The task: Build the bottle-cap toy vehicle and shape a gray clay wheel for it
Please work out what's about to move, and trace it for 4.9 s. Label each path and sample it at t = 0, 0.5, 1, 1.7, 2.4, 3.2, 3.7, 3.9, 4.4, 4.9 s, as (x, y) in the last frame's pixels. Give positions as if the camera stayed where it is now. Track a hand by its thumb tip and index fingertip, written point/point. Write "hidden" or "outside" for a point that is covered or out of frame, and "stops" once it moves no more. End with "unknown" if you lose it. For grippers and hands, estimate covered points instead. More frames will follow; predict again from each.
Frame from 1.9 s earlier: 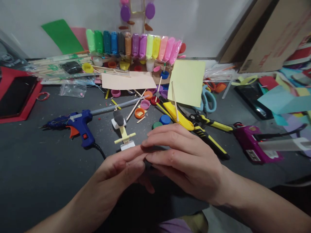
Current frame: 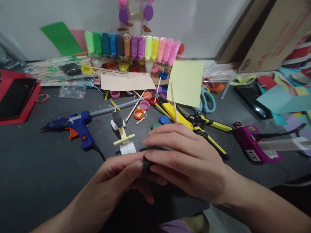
gray clay wheel: (146, 165) (147, 166) (146, 166) (145, 158) (141, 160) (140, 160) (140, 159) (141, 160) (146, 167) (139, 160)
left hand: (147, 158)/(164, 159) (148, 162)/(161, 164) (147, 161)/(160, 157) (135, 149)/(162, 138) (138, 153)/(153, 139) (139, 150)/(154, 140) (139, 151)/(154, 137) (138, 150)/(152, 137) (141, 163)/(150, 145) (133, 151)/(149, 137)
right hand: (153, 167)/(146, 160) (151, 159)/(148, 164) (150, 162)/(143, 158) (153, 154)/(146, 161) (143, 167)/(143, 165) (146, 169)/(141, 160) (146, 167)/(141, 157) (154, 168)/(146, 162) (152, 159)/(147, 158) (153, 159)/(148, 152)

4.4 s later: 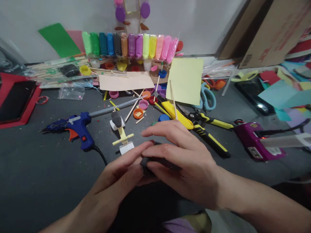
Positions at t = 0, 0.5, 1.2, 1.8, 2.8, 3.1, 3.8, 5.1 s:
gray clay wheel: (145, 166) (137, 160) (151, 157) (202, 151) (202, 158) (196, 152) (191, 148) (181, 138)
left hand: (140, 162)/(148, 144) (131, 151)/(147, 136) (154, 149)/(155, 142) (179, 147)/(206, 134) (196, 147)/(190, 125) (186, 147)/(194, 128) (193, 148)/(211, 148) (184, 130)/(193, 148)
right hand: (151, 159)/(145, 157) (152, 159)/(146, 152) (159, 161)/(153, 151) unknown

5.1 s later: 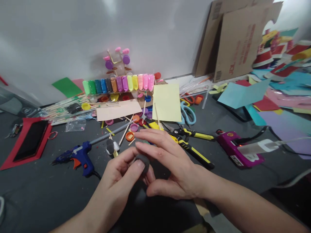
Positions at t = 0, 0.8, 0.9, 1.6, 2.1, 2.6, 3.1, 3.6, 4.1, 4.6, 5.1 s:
gray clay wheel: (143, 163) (146, 164) (145, 163) (146, 165) (145, 163) (147, 163) (150, 167) (153, 168) (153, 172) (153, 173) (149, 168)
left hand: (147, 156)/(154, 169) (149, 155)/(157, 155) (148, 153)/(155, 153) (148, 156)/(153, 161) (150, 158)/(154, 148) (151, 159)/(157, 152) (155, 162)/(160, 153) (157, 162)/(164, 156) (155, 164)/(161, 159) (154, 165)/(159, 161) (149, 159)/(153, 164)
right hand: (144, 201)/(136, 147) (140, 204)/(133, 140) (139, 203)/(133, 140) (137, 201)/(133, 141) (138, 198)/(132, 142) (139, 199)/(132, 141) (142, 195)/(132, 141) (143, 207)/(132, 143) (145, 222)/(132, 149) (146, 220)/(132, 147) (144, 207)/(134, 151)

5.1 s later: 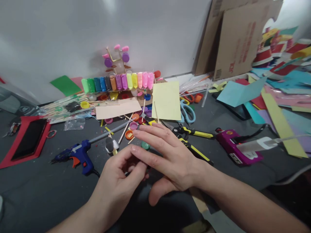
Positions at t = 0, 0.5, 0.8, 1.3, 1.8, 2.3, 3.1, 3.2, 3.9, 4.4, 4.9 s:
gray clay wheel: (149, 166) (145, 161) (145, 160) (145, 161) (145, 161) (145, 157) (149, 159) (151, 160) (152, 162) (151, 161) (144, 151)
left hand: (149, 156)/(152, 161) (150, 153)/(153, 156) (151, 154)/(152, 156) (149, 150)/(151, 158) (150, 152)/(151, 158) (139, 147)/(150, 156) (145, 150)/(148, 152) (149, 153)/(149, 152) (146, 150)/(153, 152) (148, 149)/(156, 152) (141, 146)/(148, 140)
right hand: (144, 204)/(133, 148) (140, 207)/(133, 134) (132, 203)/(137, 131) (138, 190)/(136, 128) (137, 199)/(134, 131) (141, 171)/(136, 144) (150, 160)/(144, 146) (149, 158)/(145, 149) (151, 160)/(146, 160) (151, 156)/(146, 158) (152, 156)/(150, 142)

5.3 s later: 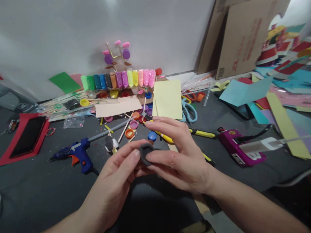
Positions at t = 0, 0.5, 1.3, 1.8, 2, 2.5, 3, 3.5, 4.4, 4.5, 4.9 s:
gray clay wheel: (145, 154) (144, 158) (138, 158) (89, 154) (91, 161) (93, 169) (96, 171) (105, 176) (109, 177) stops
bottle-cap toy vehicle: (112, 147) (112, 147) (112, 147) (112, 147) (112, 147) (88, 165) (100, 169) (92, 170) (101, 166) (102, 168) (103, 169)
left hand: (144, 147)/(150, 142) (142, 147)/(155, 150) (145, 148)/(148, 156) (95, 148)/(96, 150) (92, 156)/(96, 155) (95, 164)/(98, 163) (100, 166)/(103, 166) (107, 171)/(110, 170) (113, 173)/(114, 175) (113, 172)/(116, 174) (113, 173)/(115, 178)
right hand: (150, 164)/(148, 161) (154, 154)/(147, 143) (146, 169)/(137, 148) (138, 154)/(129, 141) (129, 160)/(122, 149) (117, 158)/(119, 160) (129, 164)/(131, 166) (117, 170)/(125, 175) (120, 167)/(121, 169) (122, 167)/(121, 170) (122, 168)/(123, 171)

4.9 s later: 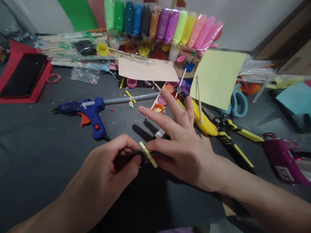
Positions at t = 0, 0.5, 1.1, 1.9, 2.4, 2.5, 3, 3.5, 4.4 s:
gray clay wheel: (138, 156) (138, 156) (138, 157) (132, 149) (138, 142) (136, 140) (130, 146) stops
bottle-cap toy vehicle: (151, 151) (150, 153) (149, 154) (150, 151) (162, 168) (162, 171) (172, 190) (150, 167) (147, 171)
left hand: (140, 152)/(141, 159) (140, 153)/(142, 161) (139, 155)/(143, 159) (132, 147)/(136, 146) (137, 145)/(140, 138) (136, 145)/(138, 135) outside/(181, 176) (176, 217)/(160, 166) (167, 204)/(161, 173)
right hand: (151, 149)/(152, 154) (150, 149)/(151, 155) (151, 148)/(151, 155) (153, 147)/(154, 154) (167, 164)/(161, 164) (168, 168)/(162, 168) (171, 183)/(172, 181) (173, 168)/(164, 166) (178, 190)/(149, 170)

